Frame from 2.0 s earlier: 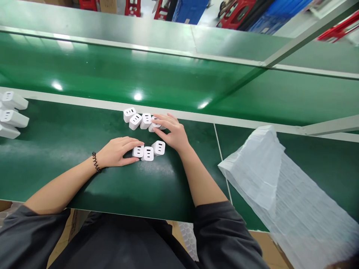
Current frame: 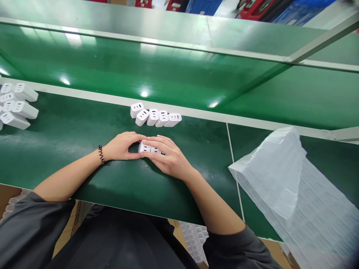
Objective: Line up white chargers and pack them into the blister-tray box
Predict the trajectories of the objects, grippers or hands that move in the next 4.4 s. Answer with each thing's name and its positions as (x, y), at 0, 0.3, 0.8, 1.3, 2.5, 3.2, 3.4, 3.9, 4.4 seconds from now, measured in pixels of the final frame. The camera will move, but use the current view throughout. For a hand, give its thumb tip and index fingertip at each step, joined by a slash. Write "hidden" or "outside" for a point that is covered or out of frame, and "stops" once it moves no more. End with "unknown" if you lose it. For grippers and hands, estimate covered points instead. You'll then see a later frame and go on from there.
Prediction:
right hand: (149, 155)/(142, 154) (149, 156)/(140, 153) (149, 158)/(140, 156) (157, 155)/(152, 150) (168, 155)/(161, 148) (161, 161)/(153, 141) (157, 158)/(151, 139) (156, 154)/(150, 138) (156, 156)/(153, 138)

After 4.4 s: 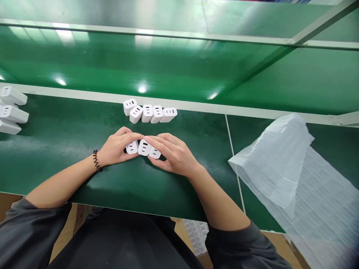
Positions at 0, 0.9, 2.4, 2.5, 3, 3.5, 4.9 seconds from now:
left hand: (141, 151)/(144, 139) (141, 154)/(144, 140) (142, 155)/(146, 141) (142, 156)/(145, 141) (140, 158)/(145, 143) (136, 159)/(145, 140) (137, 159)/(145, 142)
right hand: (150, 154)/(144, 137) (150, 154)/(144, 133) (158, 148)/(154, 123) (158, 148)/(154, 123) (152, 157)/(143, 137) (144, 157)/(138, 140) (144, 157)/(138, 141)

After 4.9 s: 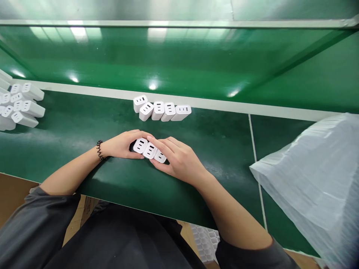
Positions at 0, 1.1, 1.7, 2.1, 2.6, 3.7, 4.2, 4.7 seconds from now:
left hand: (145, 158)/(154, 140) (148, 161)/(153, 138) (149, 158)/(156, 138) (149, 159)/(155, 138) (151, 159)/(157, 133) (151, 161)/(155, 138) (157, 158)/(158, 142) (153, 159)/(151, 137)
right hand: (153, 156)/(147, 139) (154, 157)/(154, 129) (155, 155)/(159, 136) (156, 154)/(158, 134) (154, 154)/(154, 131) (154, 160)/(154, 126) (152, 158)/(155, 124) (151, 157)/(161, 125)

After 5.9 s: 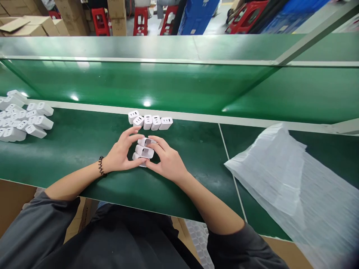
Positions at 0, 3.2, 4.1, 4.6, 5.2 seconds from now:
right hand: (145, 158)/(145, 147) (179, 106)/(174, 107) (168, 111)/(161, 109) stops

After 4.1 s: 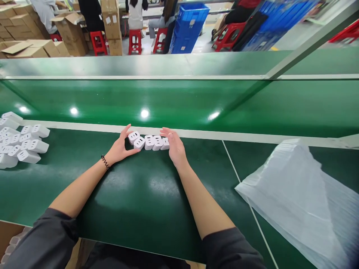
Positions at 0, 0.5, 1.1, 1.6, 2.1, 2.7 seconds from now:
row of five white chargers: (150, 141) (149, 143) (150, 143) (150, 144) (150, 144) (139, 142)
left hand: (140, 151)/(131, 125) (129, 154)/(132, 143) (133, 151)/(130, 140) (134, 154)/(131, 143) (134, 154)/(131, 144) (139, 157)/(137, 134)
right hand: (170, 133)/(162, 129) (169, 134)/(162, 130) (168, 135)/(162, 131) (168, 135)/(162, 131) (168, 135)/(162, 131) (156, 141)/(149, 134)

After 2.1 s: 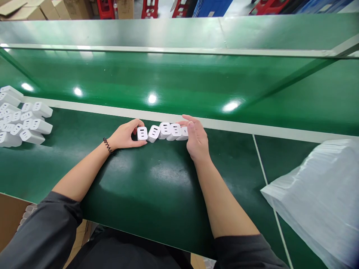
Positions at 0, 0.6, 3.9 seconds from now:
row of five white chargers: (164, 132) (153, 129) hidden
left hand: (145, 142)/(142, 130) (151, 146)/(151, 120) unknown
right hand: (190, 122)/(181, 117) (176, 129)/(165, 119) unknown

